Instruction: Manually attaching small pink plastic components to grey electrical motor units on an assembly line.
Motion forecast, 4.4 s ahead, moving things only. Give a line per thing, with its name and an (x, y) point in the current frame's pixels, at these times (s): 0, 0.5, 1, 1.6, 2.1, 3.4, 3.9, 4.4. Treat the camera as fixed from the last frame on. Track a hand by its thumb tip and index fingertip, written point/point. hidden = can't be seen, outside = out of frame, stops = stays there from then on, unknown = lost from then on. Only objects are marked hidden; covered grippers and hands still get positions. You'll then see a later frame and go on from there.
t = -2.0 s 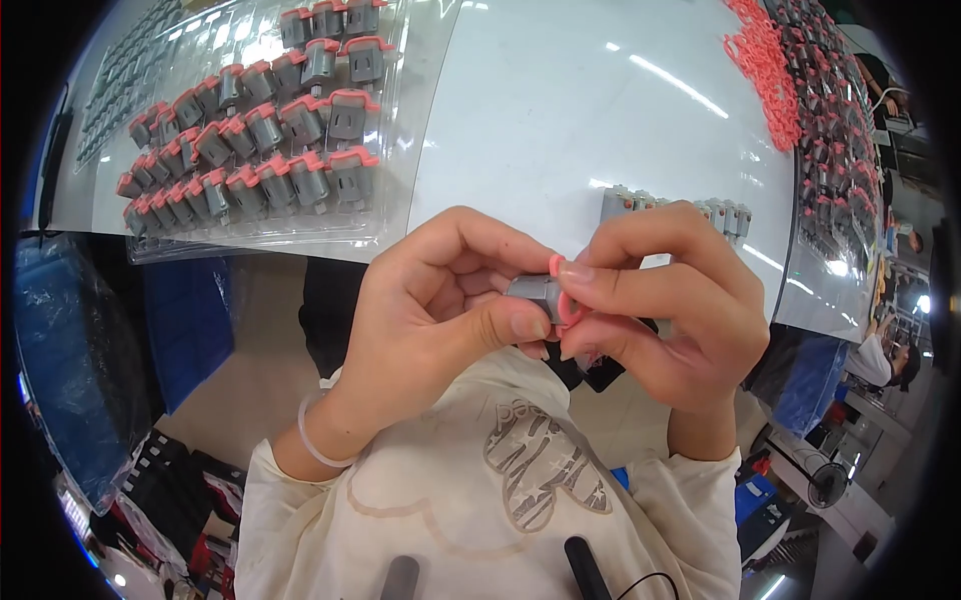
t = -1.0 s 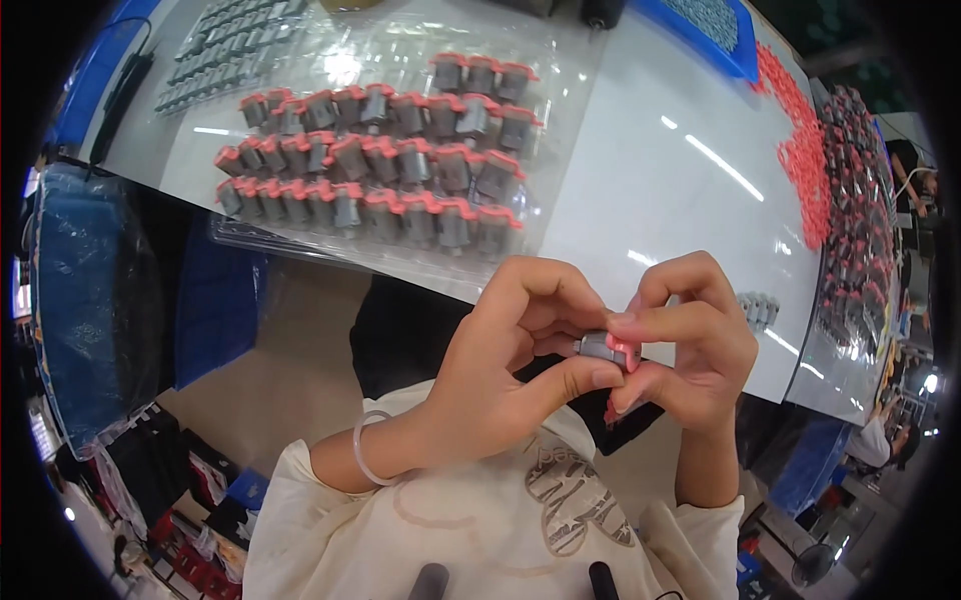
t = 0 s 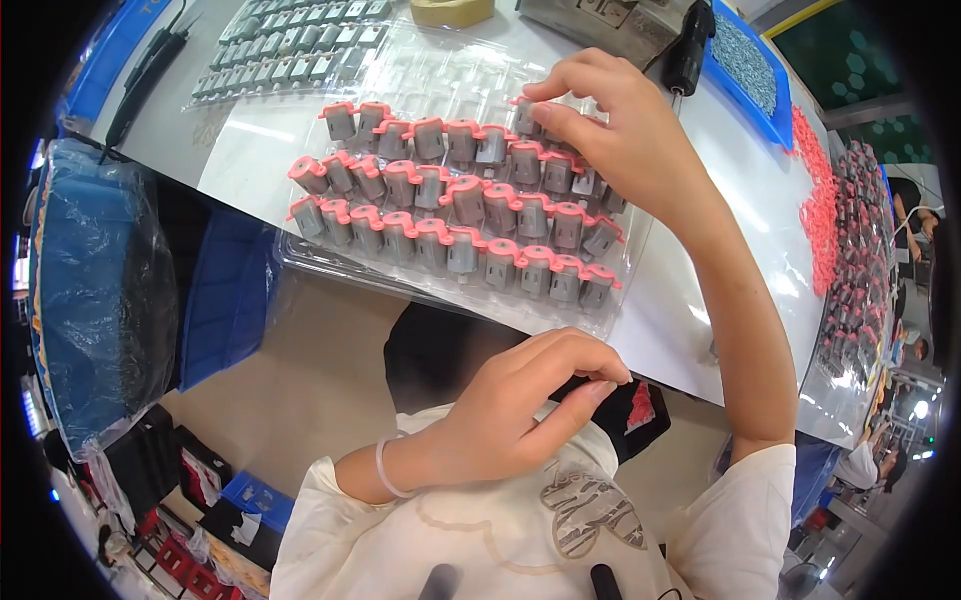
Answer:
grey motor: (740, 348) (740, 348) (724, 347) (682, 405) (661, 423) (677, 426) (685, 431) (694, 243)
pink plastic clip: hidden hidden hidden hidden (792, 221) (687, 423) (697, 431) (714, 236)
grey motor: (752, 349) (752, 349) (740, 352) (722, 343) stops
left hand: (588, 386)/(613, 372) (659, 387)/(683, 360) (700, 361)/(722, 326) (652, 425)/(673, 379) (645, 434)/(644, 398) (665, 436)/(674, 400) (680, 450)/(680, 403) (641, 405)/(652, 343)
right hand: (550, 113)/(548, 92) (747, 353)/(747, 312) (728, 358)/(733, 328) (817, 248)/(819, 232) (796, 226)/(802, 220) (674, 463)/(693, 422) (688, 473)/(699, 428) (707, 254)/(711, 206)

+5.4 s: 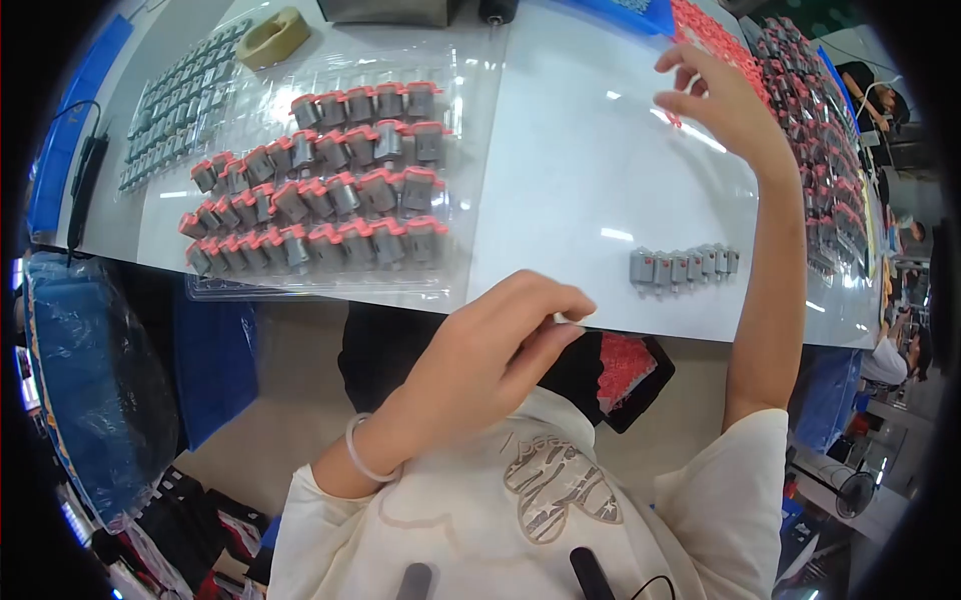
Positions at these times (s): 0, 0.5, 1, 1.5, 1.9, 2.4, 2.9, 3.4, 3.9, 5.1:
grey motor: (641, 267) (639, 260) (590, 252) (573, 327) (573, 336) (580, 375) (547, 352) (302, 37) (288, 124) (285, 118)
pink plastic clip: (674, 117) (674, 131) (621, 224) (600, 325) (602, 326) (593, 368) (569, 358) (339, 62) (283, 112) (280, 106)
grey motor: (662, 268) (662, 268) (623, 260) (638, 264) (638, 264) (638, 264) (638, 264) (638, 264) hidden (601, 228)
grey motor: (679, 268) (679, 268) (642, 262) (645, 264) (647, 267) (647, 267) (647, 267) (647, 267) hidden (611, 238)
grey motor: (694, 267) (694, 267) (666, 260) (667, 264) (667, 268) (668, 275) hidden hidden hidden (633, 250)
grey motor: (707, 264) (707, 264) (707, 264) (707, 264) (707, 264) (707, 264) (707, 264) hidden hidden (645, 260)
grey motor: (719, 261) (719, 261) (719, 261) (719, 261) (719, 261) (719, 261) (719, 261) hidden hidden (664, 273)
grey motor: (731, 261) (731, 261) (731, 261) (731, 261) (731, 261) (731, 261) (731, 261) hidden hidden (676, 286)
left hand: (563, 334)/(580, 309) (636, 295)/(647, 245) (591, 274)/(607, 225) (578, 344)/(580, 296) (575, 355)/(575, 303) (598, 399)/(581, 340) (557, 384)/(547, 298) (495, 367)/(491, 271) (527, 354)/(546, 326) (592, 256)/(593, 215)
right hand: (663, 92)/(663, 72) (689, 149)/(692, 143) (639, 242)/(645, 235) (612, 349)/(622, 327) (604, 354)/(627, 319) (587, 391)/(611, 367) (554, 417)/(567, 328) (350, 57)/(360, 32) (279, 117)/(288, 95) (724, 130)/(721, 117)

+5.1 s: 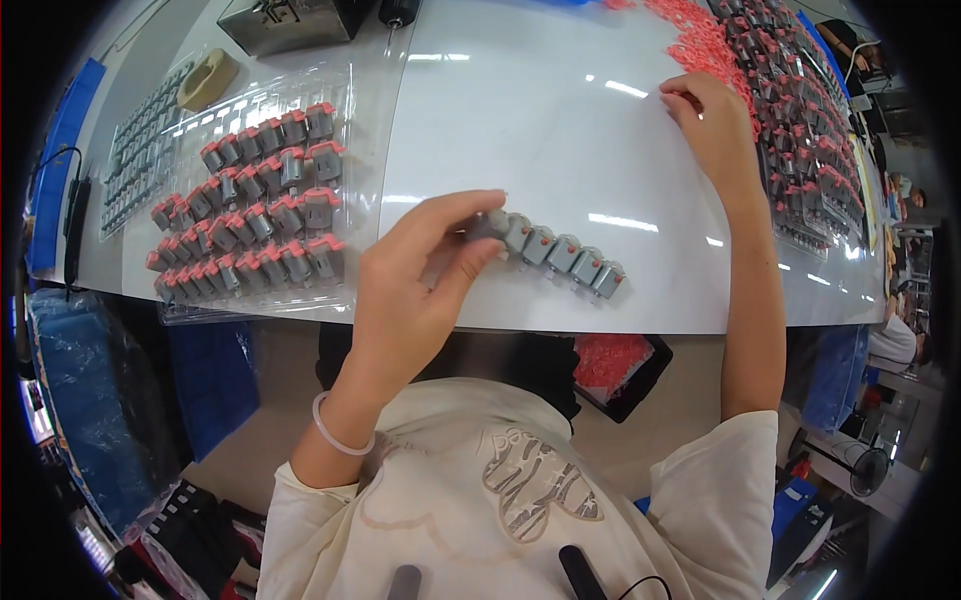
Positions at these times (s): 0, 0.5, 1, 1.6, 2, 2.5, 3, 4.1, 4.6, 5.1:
grey motor: (490, 226) (474, 281) (468, 334) (467, 365) (464, 392) (484, 383) (418, 261) (199, 168) stops
pink plastic clip: (668, 96) (502, 284) (488, 334) (490, 361) (496, 393) (505, 390) (434, 256) (195, 157) stops
grey motor: (517, 234) (472, 242) (472, 242) (472, 242) (472, 242) (472, 242) (472, 242) (472, 242) (498, 226) (466, 254)
grey motor: (587, 265) (577, 267) (567, 269) (567, 269) (567, 269) (567, 269) (567, 269) (567, 269) (578, 267) (590, 247)
grey motor: (608, 279) hidden hidden (597, 279) (597, 279) (597, 279) (597, 279) (597, 279) (597, 280) (611, 253)
left hand: (501, 255)/(497, 211) (469, 299)/(472, 238) (479, 349)/(481, 297) (479, 377)/(481, 333) (482, 416)/(485, 361) (490, 393)/(479, 302) (440, 363)/(428, 295) (365, 369)/(373, 354) (518, 280)/(530, 215) (475, 285)/(482, 225)
right hand: (674, 97)/(670, 84) (527, 298)/(528, 274) (485, 352)/(497, 312) (502, 379)/(500, 349) (494, 413)/(484, 391) (514, 451)/(509, 381) (450, 296)/(414, 219) (332, 55)/(333, 37) (562, 272)/(569, 228) (553, 267)/(553, 225)

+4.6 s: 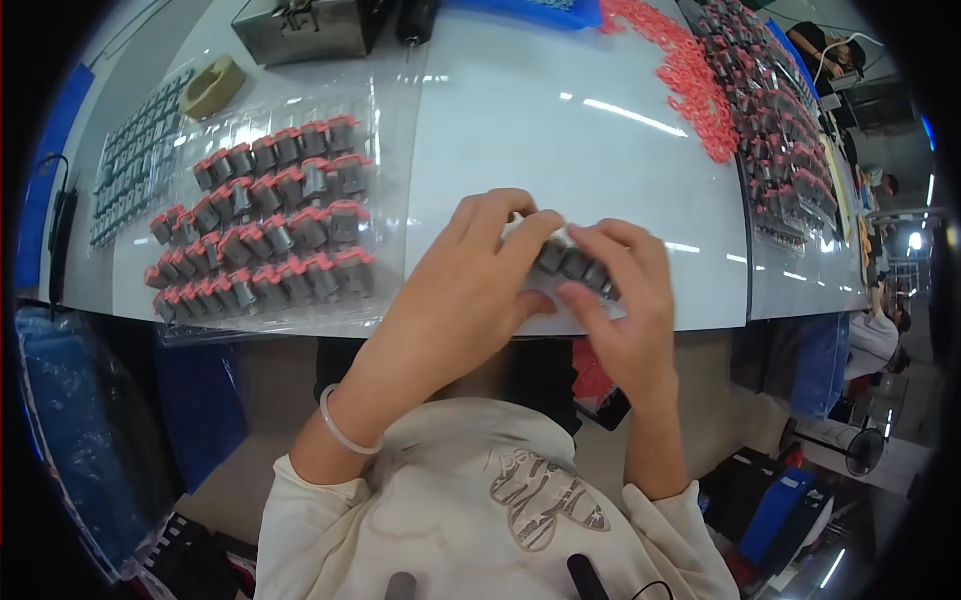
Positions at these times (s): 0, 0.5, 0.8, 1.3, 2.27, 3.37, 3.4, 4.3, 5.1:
grey motor: (526, 240) (493, 267) (518, 333) (507, 353) (517, 376) (415, 321) (387, 307) (190, 183) (190, 183)
pink plastic clip: hidden hidden hidden (674, 98) (534, 368) (427, 325) (396, 304) (186, 172) (186, 172)
grey motor: (575, 264) (585, 256) (590, 251) (590, 251) (590, 251) (590, 251) (590, 251) hidden (580, 258)
grey motor: (596, 276) (603, 258) (606, 248) (606, 248) (606, 248) hidden hidden hidden (601, 257)
grey motor: (613, 286) (621, 263) (626, 249) stops
left hand: (542, 290)/(555, 229) (502, 297)/(510, 239) (534, 364)/(528, 304) (516, 380)/(502, 320) (530, 394)/(510, 354) (386, 370)/(378, 299) (367, 368)/(363, 298) (332, 398)/(339, 369) (561, 298)/(560, 248)
right hand: (580, 282)/(587, 241) (569, 278)/(571, 238) (691, 127)/(694, 108) (677, 103)/(679, 103) (535, 401)/(540, 357) (447, 335)/(417, 295) (427, 314)/(396, 275) (213, 198)/(206, 122) (593, 271)/(589, 234)

